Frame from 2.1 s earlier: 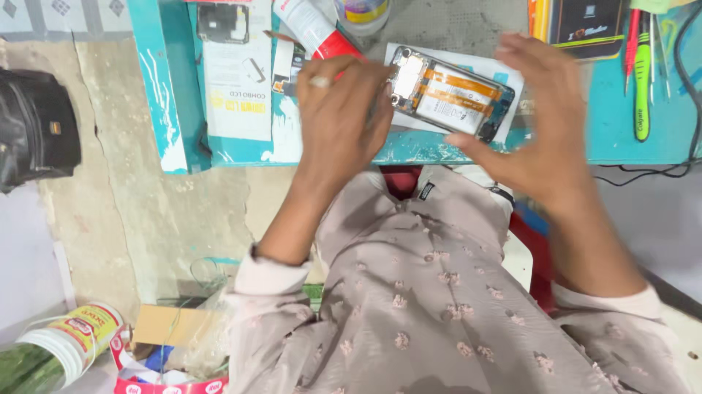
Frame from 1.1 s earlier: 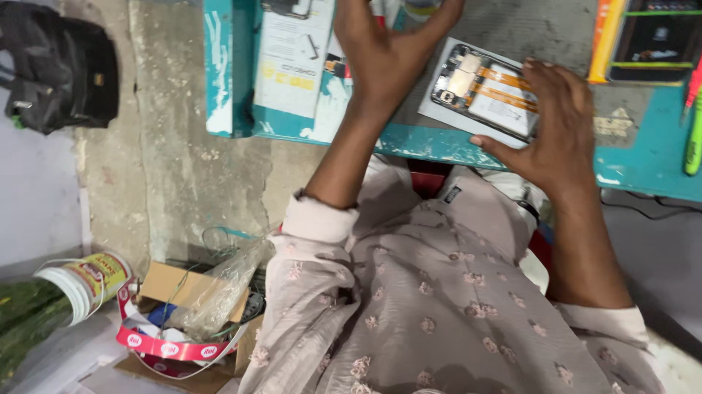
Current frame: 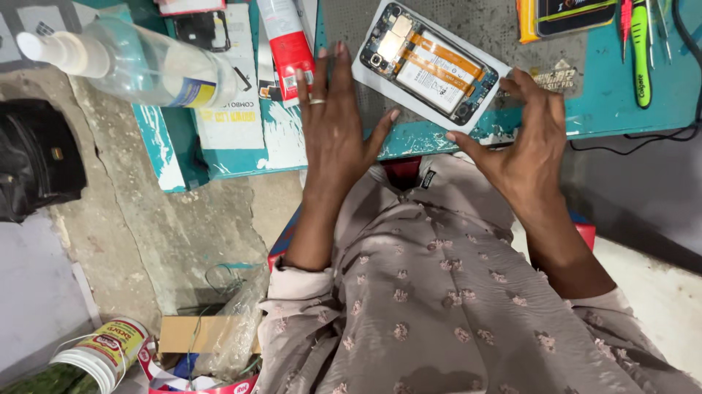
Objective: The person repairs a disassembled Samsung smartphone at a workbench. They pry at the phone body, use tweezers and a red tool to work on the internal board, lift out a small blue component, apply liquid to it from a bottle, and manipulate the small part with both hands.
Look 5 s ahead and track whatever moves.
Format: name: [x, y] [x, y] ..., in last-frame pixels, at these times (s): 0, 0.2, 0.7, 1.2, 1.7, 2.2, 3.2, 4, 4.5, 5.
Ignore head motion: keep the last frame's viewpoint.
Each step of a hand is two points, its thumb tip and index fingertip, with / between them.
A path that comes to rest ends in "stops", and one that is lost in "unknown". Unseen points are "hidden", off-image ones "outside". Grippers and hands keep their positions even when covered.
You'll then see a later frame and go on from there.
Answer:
opened Samsung smartphone: [429, 65] [429, 63] [421, 50] [421, 50] [421, 50] [421, 50] [421, 50] [408, 41] [414, 58] [412, 61]
left hand: [391, 112]/[340, 60] [393, 106]/[350, 57] [354, 191]/[327, 190] [351, 216]/[340, 226] [315, 229]/[291, 226] [304, 176]/[287, 161] [375, 104]/[356, 73] [389, 110]/[350, 37] [388, 99]/[352, 41] [385, 95]/[354, 44]
right hand: [454, 140]/[519, 74] [464, 116]/[511, 61] [488, 166]/[506, 163] [461, 186]/[473, 189] [527, 191]/[543, 187] [544, 147]/[564, 128] [462, 109]/[491, 70] [432, 116]/outside [406, 66]/[410, 42] [402, 66]/[398, 53]

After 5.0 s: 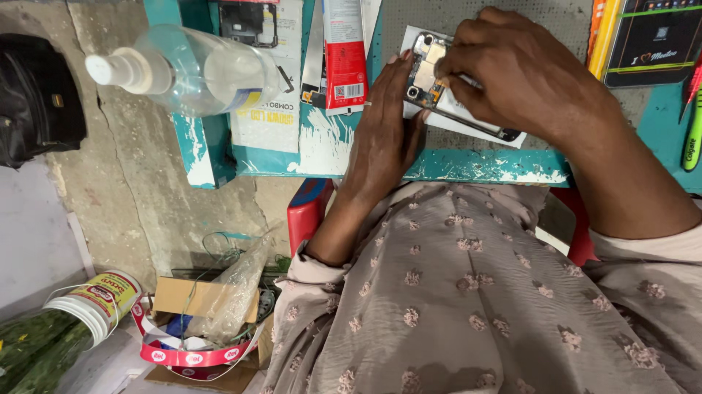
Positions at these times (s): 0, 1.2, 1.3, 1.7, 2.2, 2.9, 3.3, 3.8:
right hand: [451, 86]/[449, 72] [446, 76]/[452, 57] [444, 91]/[447, 77] [444, 104]/[446, 90] [441, 125]/[432, 112] [424, 108]/[429, 102] [513, 123]/[523, 110] [532, 103]/[537, 99]

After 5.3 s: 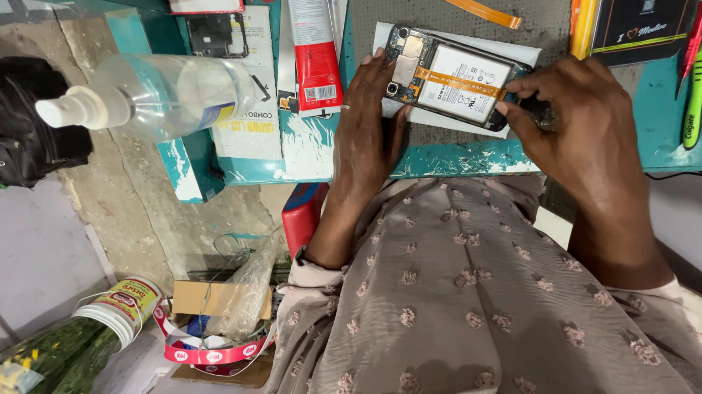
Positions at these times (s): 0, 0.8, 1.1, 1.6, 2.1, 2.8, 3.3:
orange flex cable: [460, 83] [458, 81] [462, 73] [479, 59] [504, 0] stops
left hand: [409, 105]/[388, 64] [408, 107]/[387, 64] [409, 106]/[386, 63] [408, 106]/[385, 63] [408, 106]/[385, 62] [409, 107]/[384, 61] [411, 83]/[393, 12]
right hand: [506, 110]/[519, 88] [509, 103]/[516, 93] [502, 100]/[525, 92] [514, 98]/[533, 86] [509, 60]/[516, 51] [446, 125]/[467, 58] [445, 127]/[472, 70]

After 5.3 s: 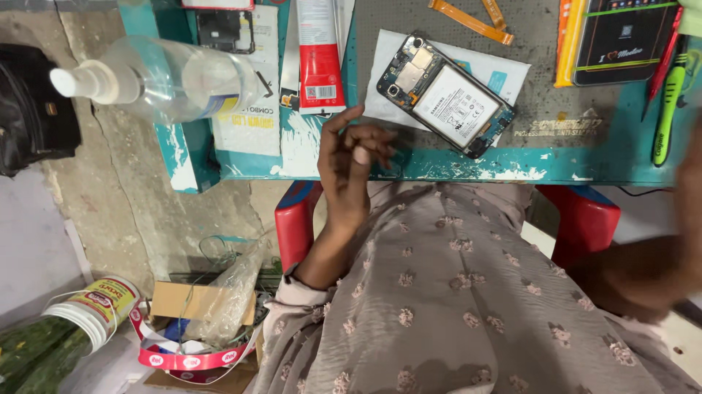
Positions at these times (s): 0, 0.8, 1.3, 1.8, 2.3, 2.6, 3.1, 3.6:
left hand: [367, 147]/[357, 109] [406, 147]/[381, 127] [408, 147]/[396, 142] [412, 146]/[402, 151] stops

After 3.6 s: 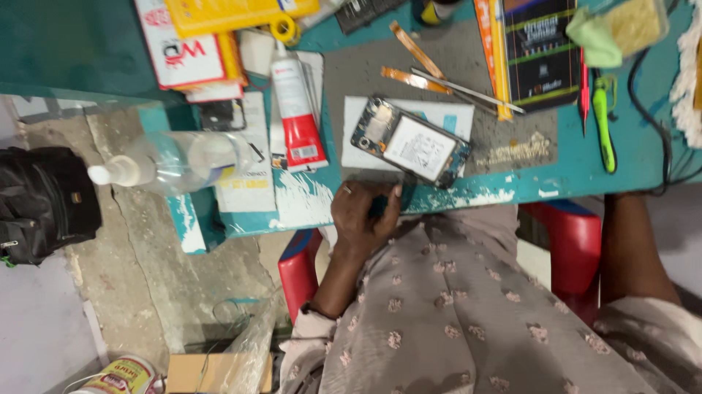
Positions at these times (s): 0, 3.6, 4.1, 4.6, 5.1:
opened Samsung smartphone: [411, 141] [411, 141] [408, 142] [409, 131] [396, 164]
left hand: [396, 186]/[387, 193] [396, 186]/[387, 193] [360, 195]/[362, 195] [390, 175]/[374, 138] [393, 159]/[418, 146]
right hand: [591, 77]/[658, 44] [589, 157]/[642, 127] [424, 183]/[441, 141] [416, 180]/[445, 142] [490, 106]/[482, 98]

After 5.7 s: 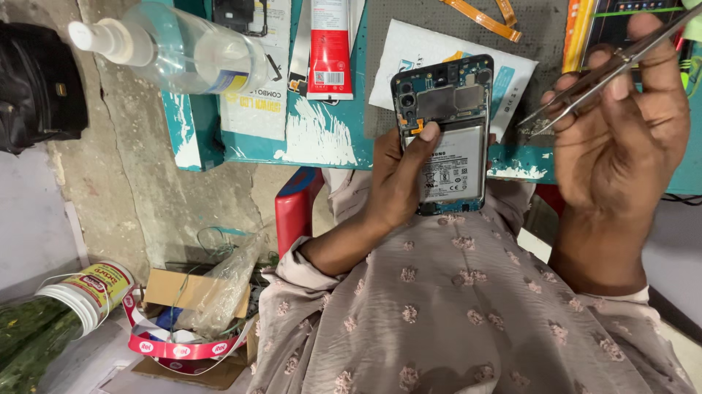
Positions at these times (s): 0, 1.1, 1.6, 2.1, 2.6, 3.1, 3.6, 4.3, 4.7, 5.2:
opened Samsung smartphone: [443, 135] [445, 137] [445, 137] [446, 134] [446, 135] [449, 145] [447, 140] [426, 127] [404, 121] [404, 80]
long metal tweezers: [609, 72] [596, 129] [592, 131] [586, 141] [586, 99] [539, 118] [491, 108] [465, 73] [493, 57] [498, 62]
left hand: [433, 129]/[454, 134] [418, 145]/[438, 160] [421, 149]/[437, 162] [424, 153]/[441, 164] [421, 146]/[452, 138] [430, 144]/[444, 165] [440, 143]/[447, 152] [407, 109]/[430, 117] [401, 104]/[415, 107] [398, 106]/[395, 58]
right hand: [617, 82]/[640, 38] [556, 135]/[666, 111] [545, 136]/[653, 117] [534, 136]/[632, 127] [555, 109]/[625, 73] [521, 110]/[526, 100] [490, 111]/[500, 89] [468, 82]/[474, 63] [493, 66]/[493, 53] [504, 74]/[506, 61]

